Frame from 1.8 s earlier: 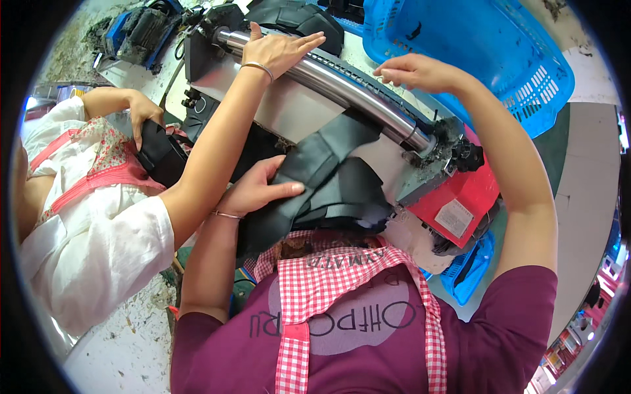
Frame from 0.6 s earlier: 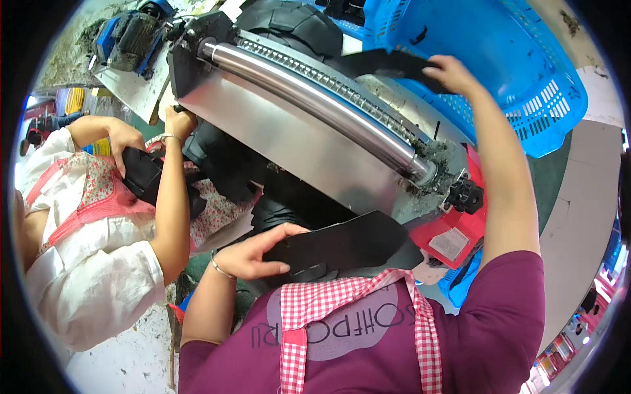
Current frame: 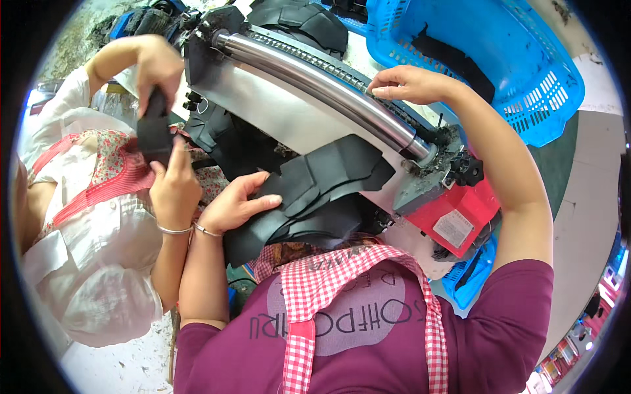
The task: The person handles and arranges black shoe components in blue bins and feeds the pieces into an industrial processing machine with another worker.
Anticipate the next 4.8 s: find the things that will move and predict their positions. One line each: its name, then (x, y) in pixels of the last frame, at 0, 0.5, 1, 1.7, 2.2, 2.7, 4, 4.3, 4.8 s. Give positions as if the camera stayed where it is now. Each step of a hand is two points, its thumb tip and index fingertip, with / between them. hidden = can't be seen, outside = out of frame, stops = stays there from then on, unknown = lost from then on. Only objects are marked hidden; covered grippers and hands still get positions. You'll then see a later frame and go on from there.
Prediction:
stack of black shoe pieces: (311, 192) (311, 213) (315, 236) (314, 249) (309, 233) (310, 208) (309, 181) (287, 198) (326, 227)
black leather shoe piece: hidden (318, 168) (321, 162) (335, 128) (440, 42) (423, 46) hidden hidden hidden
black leather shoe piece: hidden hidden hidden hidden hidden hidden (418, 41) (454, 59) hidden
black leather shoe piece: hidden hidden hidden hidden hidden hidden hidden (310, 130) (442, 60)
left hand: (279, 205)/(282, 193) (278, 208)/(284, 210) (286, 234)/(280, 225) (279, 265)/(296, 221) (279, 249)/(292, 216) (279, 229)/(282, 203) (282, 185)/(270, 166) (277, 176)/(257, 180) (303, 221)/(287, 202)
right hand: (377, 93)/(374, 89) (373, 94)/(369, 93) (382, 90)/(364, 76) (398, 81)/(399, 75) (491, 52)/(491, 37) (420, 41)/(413, 32) (462, 29)/(471, 18) (376, 83)/(374, 75) (479, 62)/(484, 57)

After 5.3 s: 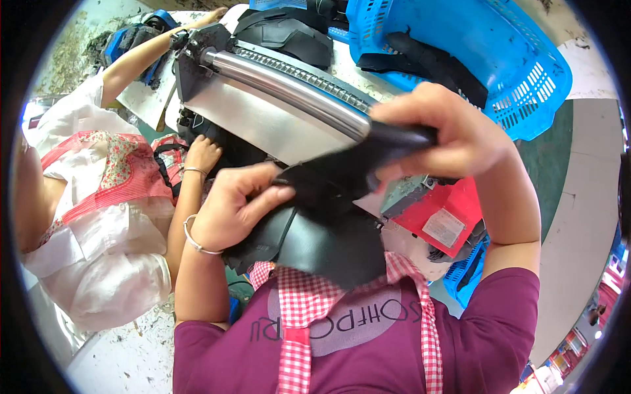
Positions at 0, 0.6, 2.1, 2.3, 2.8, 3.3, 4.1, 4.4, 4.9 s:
stack of black shoe pieces: (311, 241) (293, 227) hidden hidden hidden hidden hidden hidden hidden
black leather shoe piece: (350, 165) (345, 99) hidden hidden hidden hidden hidden hidden hidden
stack of black shoe pieces: hidden hidden (332, 214) (331, 221) (345, 229) (296, 225) (293, 209) (297, 215) (294, 204)
black leather shoe piece: hidden hidden hidden hidden hidden (286, 211) (379, 47) (429, 63) hidden
black leather shoe piece: hidden hidden hidden hidden hidden hidden (302, 189) (316, 135) (410, 56)
left hand: (291, 196)/(276, 181) (277, 221)/(272, 214) (325, 211)/(333, 176) (327, 228)/(342, 210) (299, 257)/(307, 231) (267, 226)/(269, 218) (268, 219)/(273, 203) (258, 226)/(261, 196) (272, 194)/(265, 180)
right hand: (394, 174)/(364, 132) (392, 65)/(380, 55) (482, 144)/(496, 113) (482, 141)/(496, 109) (492, 80)/(497, 48) (372, 60)/(364, 46) (423, 23)/(409, 10) (381, 91)/(386, 83) (405, 51)/(407, 28)

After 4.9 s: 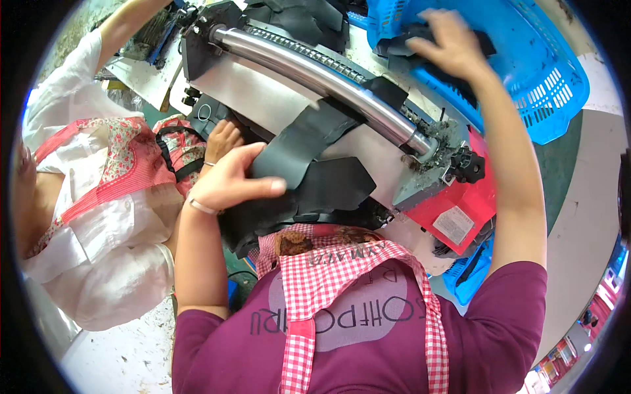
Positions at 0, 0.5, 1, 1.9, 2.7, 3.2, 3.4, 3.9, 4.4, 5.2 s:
stack of black shoe pieces: (306, 192) (304, 170) (323, 138) hidden hidden hidden hidden hidden hidden hidden
black leather shoe piece: (311, 138) (329, 124) (436, 46) hidden hidden hidden hidden hidden hidden hidden
stack of black shoe pieces: hidden hidden hidden (331, 200) (331, 200) (324, 198) (342, 229) (323, 189) (316, 215) (305, 172)
black leather shoe piece: hidden hidden hidden hidden hidden hidden hidden (316, 145) (372, 74) hidden
black leather shoe piece: hidden hidden hidden hidden hidden hidden hidden hidden (321, 207) (319, 132)
left hand: (283, 182)/(276, 167) (297, 165)/(285, 160) (318, 133)/(310, 117) (331, 197)/(325, 154) (332, 214)/(340, 165) (338, 217)/(350, 203) (325, 227)/(339, 215) (304, 164)/(297, 159) (285, 227)/(295, 198) (285, 172)/(281, 161)
right hand: (425, 42)/(427, 19) (399, 67)/(392, 65) (458, 29)/(470, 16) (342, 111)/(381, 71) (358, 57)/(394, 10) (505, 171)/(528, 143) (523, 161)/(544, 132) (389, 62)/(381, 51) (405, 83)/(368, 52) (375, 80)/(375, 73)

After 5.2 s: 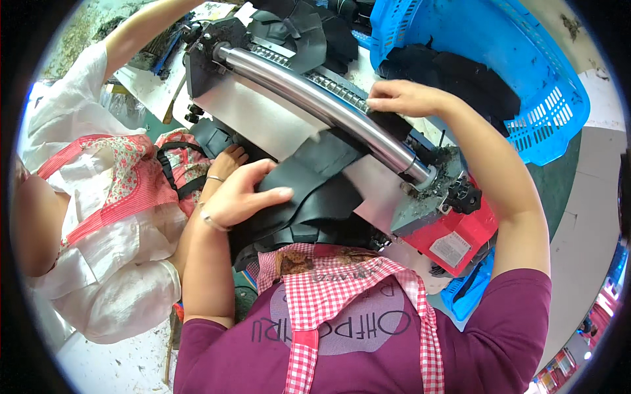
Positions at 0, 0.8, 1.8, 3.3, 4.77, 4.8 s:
black leather shoe piece: (320, 158) (400, 77) (441, 101) hidden hidden hidden
stack of black shoe pieces: hidden (330, 222) (334, 249) (315, 222) (318, 191) (316, 182)
left hand: (286, 200)/(282, 186) (308, 216)/(323, 194) (306, 271)/(321, 232) (292, 229)/(294, 216) (310, 193)/(308, 182) (315, 183)/(313, 172)
right hand: (377, 105)/(377, 96) (466, 64)/(466, 61) (347, 274)/(329, 249) (391, 104)/(397, 106) (422, 64)/(415, 60) (412, 78)/(405, 78)

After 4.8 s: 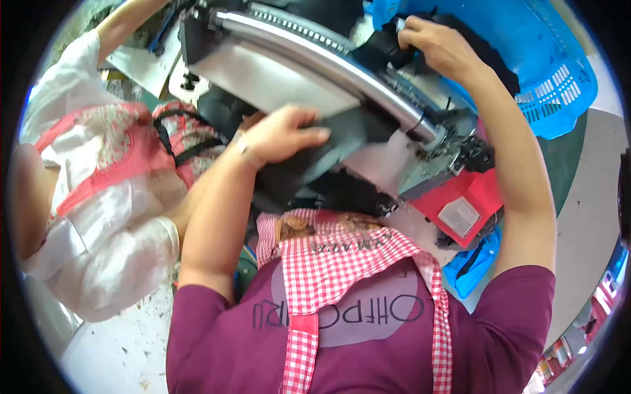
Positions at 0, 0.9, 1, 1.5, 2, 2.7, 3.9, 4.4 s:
stack of black shoe pieces: hidden (329, 191) (335, 196) (326, 156) (319, 155) (308, 149) (293, 163) (337, 134)
black leather shoe piece: hidden hidden hidden (332, 131) (396, 34) hidden hidden hidden
black leather shoe piece: hidden hidden hidden hidden hidden hidden (327, 115) (398, 63)
left hand: (320, 141)/(318, 131) (324, 200)/(332, 188) (321, 203)/(329, 191) (318, 146)/(299, 139) (293, 152)/(281, 141) (300, 150)/(293, 139) (311, 158)/(308, 143) (324, 123)/(315, 104)
right hand: (422, 42)/(415, 41) (520, 57)/(534, 49) (516, 53)/(528, 42) (392, 69)/(394, 68) (430, 35)/(430, 29) (404, 67)/(404, 69) (399, 51)/(392, 36) (408, 63)/(411, 54)

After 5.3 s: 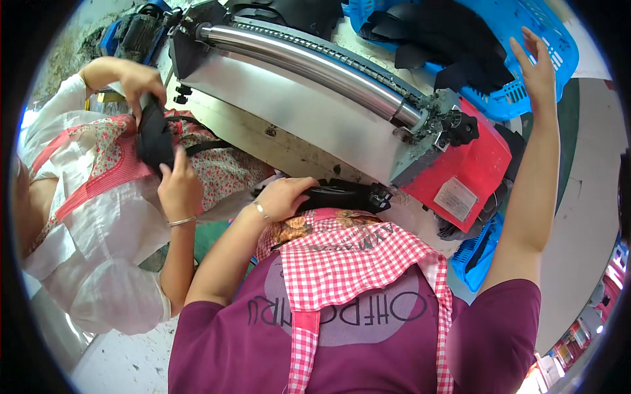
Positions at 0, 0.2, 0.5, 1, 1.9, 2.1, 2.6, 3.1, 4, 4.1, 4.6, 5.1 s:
stack of black shoe pieces: (330, 195) (325, 209) (328, 220) (306, 186) (305, 186) (299, 170) (292, 183) (289, 189) hidden hidden hidden hidden
black leather shoe piece: hidden hidden hidden (304, 152) (346, 61) (381, 3) hidden hidden hidden hidden hidden hidden
black leather shoe piece: hidden hidden hidden hidden (304, 173) (303, 151) (351, 27) hidden hidden hidden hidden hidden
black leather shoe piece: hidden hidden hidden hidden hidden hidden (296, 165) (340, 54) hidden hidden hidden hidden
black leather shoe piece: hidden hidden hidden hidden hidden hidden hidden (306, 187) (453, 5) (460, 22) stops
stack of black shoe pieces: hidden hidden hidden hidden hidden hidden hidden hidden (344, 197) (340, 198) (319, 205) (300, 155)
left hand: (305, 201)/(312, 187) (286, 216)/(298, 189) (290, 235)/(303, 200) (282, 176)/(276, 174) (263, 185)/(267, 163) (275, 167)/(270, 161) (259, 185)/(260, 174) (260, 197)/(260, 181) (324, 204)/(329, 179) (322, 204)/(328, 182) (292, 209)/(299, 197) (284, 156)/(281, 155)
right hand: (514, 39)/(526, 31) (505, 50)/(484, 27) (353, 200)/(336, 176) (369, 35)/(359, 24) (390, 29)/(396, 23) outside outside (392, 23)/(394, 16) (512, 27)/(523, 23) (515, 49)/(528, 44) (459, 81)/(452, 62) (365, 46)/(361, 41)

